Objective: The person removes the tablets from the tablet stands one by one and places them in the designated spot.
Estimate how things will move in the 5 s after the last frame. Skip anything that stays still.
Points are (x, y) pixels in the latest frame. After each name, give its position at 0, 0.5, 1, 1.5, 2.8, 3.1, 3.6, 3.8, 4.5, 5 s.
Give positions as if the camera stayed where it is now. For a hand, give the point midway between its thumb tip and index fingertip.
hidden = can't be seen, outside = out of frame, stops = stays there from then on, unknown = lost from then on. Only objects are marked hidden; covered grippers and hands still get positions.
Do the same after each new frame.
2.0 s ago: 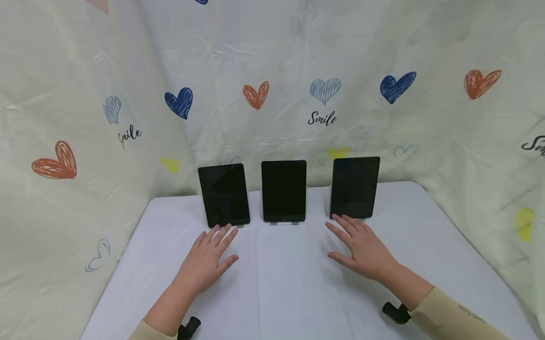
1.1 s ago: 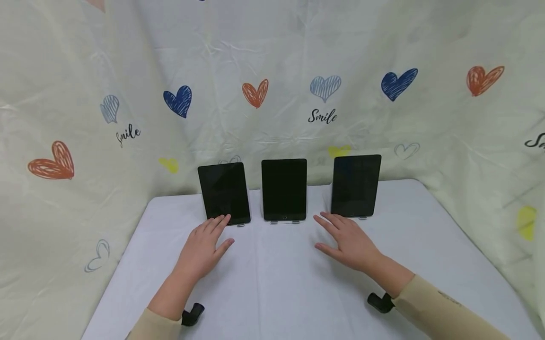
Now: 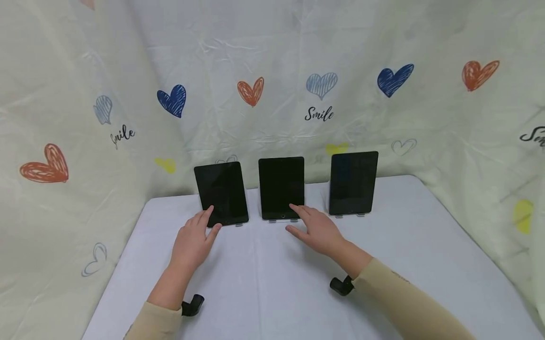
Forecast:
right hand: (296, 218) (288, 209) (282, 208) (271, 204) (249, 190) stops

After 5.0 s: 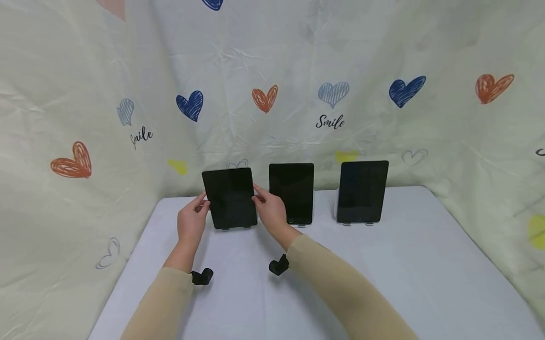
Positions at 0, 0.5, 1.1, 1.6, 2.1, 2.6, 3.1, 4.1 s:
black tablet: (230, 198) (233, 208) (233, 230) (233, 248) (231, 262) (233, 268) stops
left hand: (213, 196) (214, 205) (214, 225) (214, 240) (213, 256) stops
right hand: (259, 190) (262, 199) (263, 221) (263, 236) (260, 251) (262, 257) (263, 258) (267, 256)

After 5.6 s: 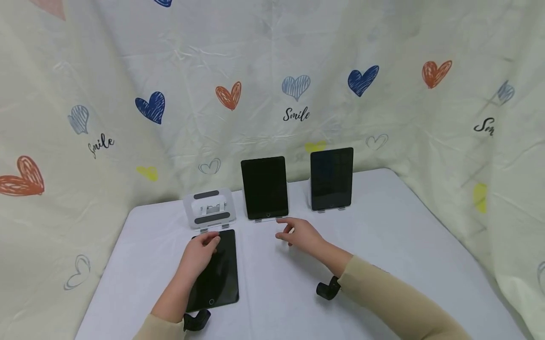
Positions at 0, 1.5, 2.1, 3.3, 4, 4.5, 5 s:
left hand: (225, 236) (248, 201) (249, 182) (250, 184) (249, 185) (249, 186) (250, 191)
right hand: (283, 230) (295, 190) (292, 180) (291, 179) (293, 180) (293, 179) (295, 185)

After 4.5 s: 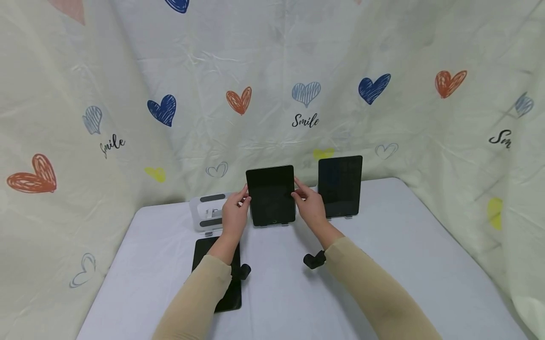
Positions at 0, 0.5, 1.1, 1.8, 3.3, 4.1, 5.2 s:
black tablet: (272, 195) (273, 204) (276, 223) (280, 247) (285, 263) stops
left hand: (255, 190) (257, 196) (259, 213) (261, 236) (266, 258) (266, 258) (269, 244)
right hand: (300, 185) (302, 191) (304, 208) (306, 230) (310, 247) (309, 249) (320, 235)

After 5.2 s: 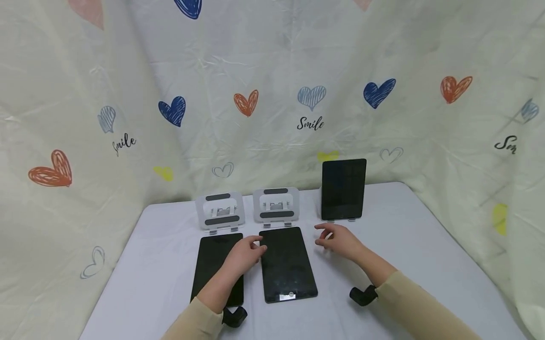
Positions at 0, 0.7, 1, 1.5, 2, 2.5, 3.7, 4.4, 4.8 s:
left hand: (272, 244) (296, 227) (302, 222) (318, 206) (323, 197) (329, 189) stops
right hand: (323, 236) (345, 222) (355, 215) (366, 202) (373, 194) (374, 187) stops

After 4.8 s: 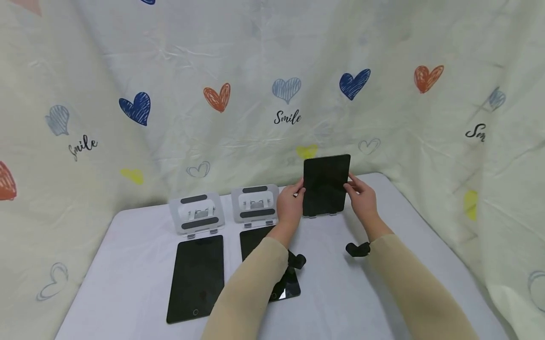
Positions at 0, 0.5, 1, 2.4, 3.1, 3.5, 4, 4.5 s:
black tablet: (326, 185) (325, 193) (328, 204) (338, 238) (342, 246) (344, 249) stops
left hand: (312, 183) (310, 188) (312, 196) (320, 233) (323, 245) stops
right hand: (355, 177) (355, 183) (357, 193) (364, 225) (367, 233) (368, 235) stops

